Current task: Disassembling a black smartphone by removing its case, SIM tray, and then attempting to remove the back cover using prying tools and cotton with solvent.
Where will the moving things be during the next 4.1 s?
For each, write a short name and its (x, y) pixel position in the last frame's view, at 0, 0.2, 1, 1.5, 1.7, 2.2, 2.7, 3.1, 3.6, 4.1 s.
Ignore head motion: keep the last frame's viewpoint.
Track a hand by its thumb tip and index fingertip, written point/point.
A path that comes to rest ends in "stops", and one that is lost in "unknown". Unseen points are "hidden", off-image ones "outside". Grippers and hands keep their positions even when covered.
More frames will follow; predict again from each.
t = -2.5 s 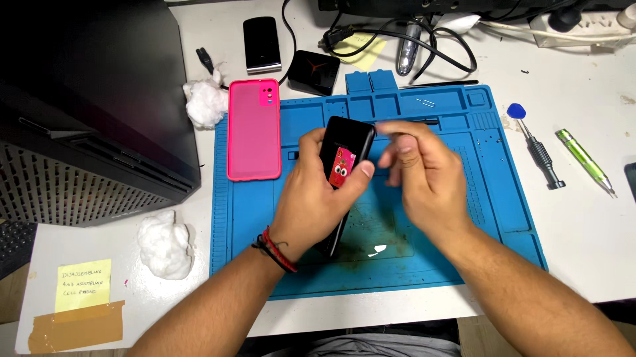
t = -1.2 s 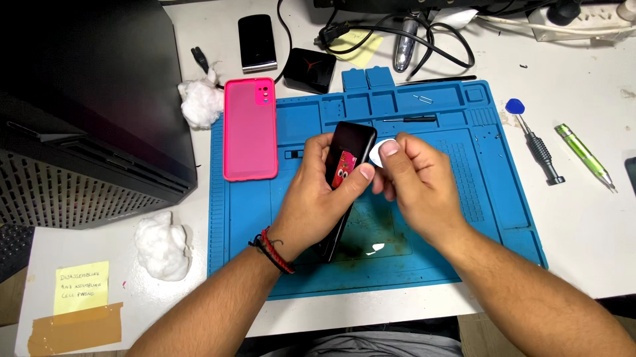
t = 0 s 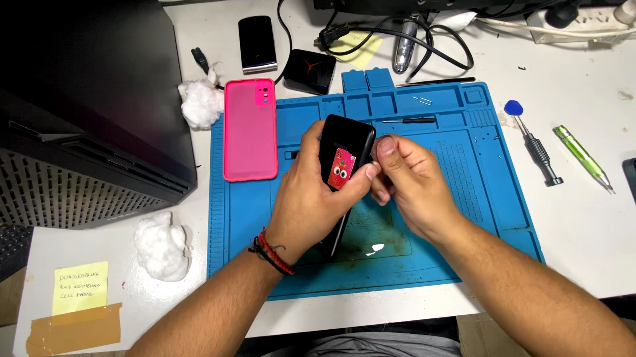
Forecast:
black smartphone with pink sticker: (339, 182) (335, 182) (336, 193) (337, 200) (333, 193) (337, 202) (342, 208) (345, 185) (341, 181) (343, 209)
translucent plastic prying pick: (376, 151) (371, 152) (369, 159) (366, 163) (370, 163) (369, 166) (367, 166) (373, 175) (374, 170) (390, 170)
left hand: (372, 172)/(334, 125) (370, 170)/(330, 124) (347, 148)/(340, 137) (351, 144)/(339, 137) (354, 148)/(322, 133) (354, 149)/(353, 142) (353, 151)/(358, 134) (364, 164)/(349, 121) (368, 181)/(338, 108) (362, 180)/(372, 134)
right hand: (381, 142)/(378, 171) (376, 141)/(379, 173) (380, 144)/(368, 184) (374, 148)/(370, 192) (373, 150)/(375, 199) (376, 152)/(363, 194) (370, 151)/(366, 197) (382, 161)/(377, 211) (383, 160)/(377, 196) (402, 156)/(391, 191)

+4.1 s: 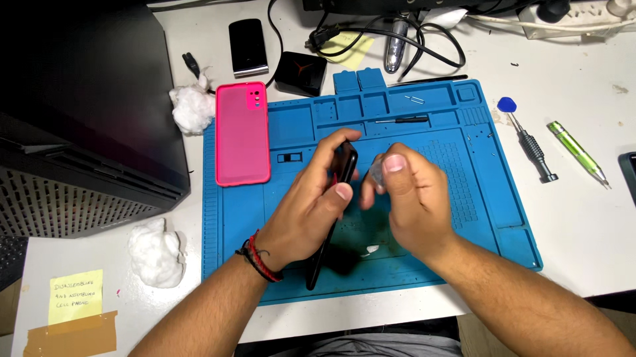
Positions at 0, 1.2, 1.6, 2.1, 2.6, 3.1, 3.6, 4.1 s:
black smartphone with pink sticker: (331, 213) (335, 181) (288, 203) (273, 220) (273, 213) (277, 215) (294, 203) (313, 184)
translucent plastic prying pick: (378, 173) (367, 199) (325, 234) hidden hidden hidden hidden hidden
left hand: (347, 184)/(360, 137) (341, 194)/(331, 122) (250, 233)/(298, 166) (234, 227)/(271, 186) (248, 247)/(266, 198) (260, 233)/(280, 195) (315, 239)/(275, 155) (358, 182)/(296, 131)
right hand: (389, 158)/(380, 194) (387, 190)/(372, 209) (323, 236)/(326, 230) (314, 258)/(322, 245) (311, 264)/(319, 252) (309, 265)/(320, 250) (327, 228)/(335, 224) (335, 217)/(343, 210)

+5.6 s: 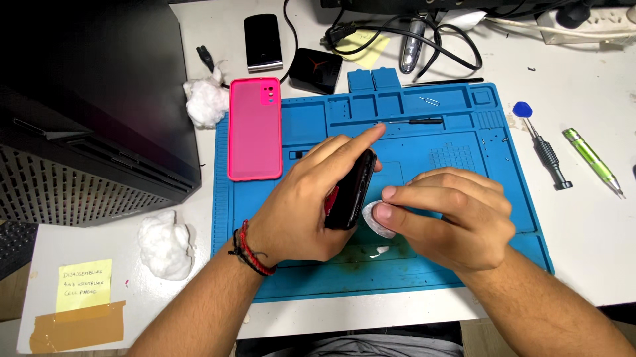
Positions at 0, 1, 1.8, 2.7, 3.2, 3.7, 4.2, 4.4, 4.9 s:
black smartphone with pink sticker: (348, 192) (359, 204) (359, 215) (352, 212) (351, 213) (354, 210) (356, 203) (356, 202) (356, 182)
translucent plastic prying pick: (379, 218) (375, 235) hidden (410, 152) (410, 152) (410, 152) (410, 152) (409, 155) (423, 150)
left hand: (350, 214)/(380, 127) (365, 233)/(394, 145) (404, 294)/(424, 215) (314, 226)/(317, 172) (319, 225)/(323, 171) (330, 232)/(323, 169) (309, 220)/(342, 184) (310, 214)/(338, 186) (312, 192)/(330, 178)
right hand: (374, 201)/(386, 205) (377, 218)/(369, 221) (412, 134)/(408, 113) (369, 263)/(377, 191) (370, 252)/(373, 200) (376, 252)/(377, 197) (398, 215)/(385, 174) (414, 159)/(406, 148) (421, 162)/(423, 147)

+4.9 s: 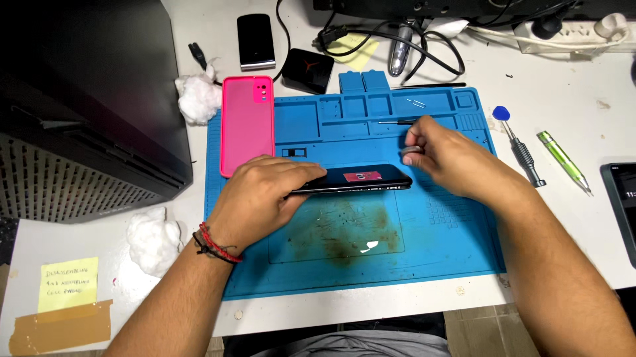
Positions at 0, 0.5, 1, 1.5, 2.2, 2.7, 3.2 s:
black smartphone with pink sticker: (349, 179) (353, 179) (355, 179) (362, 178) (364, 176) (334, 198) (352, 188)
translucent plastic prying pick: (411, 150) (378, 192) (370, 191) (355, 199) (331, 204) (389, 165) (431, 137)
left hand: (307, 189)/(324, 175) (320, 191)/(331, 181) (324, 196)/(332, 182) (331, 197)/(341, 181) (324, 200)/(336, 178) (323, 204)/(335, 185) (308, 217)/(336, 185)
right hand: (410, 161)/(411, 147) (375, 187)/(381, 200) (368, 184)/(379, 203) (355, 193)/(368, 211) (330, 200)/(349, 214) (341, 197)/(341, 200) (432, 136)/(432, 123)

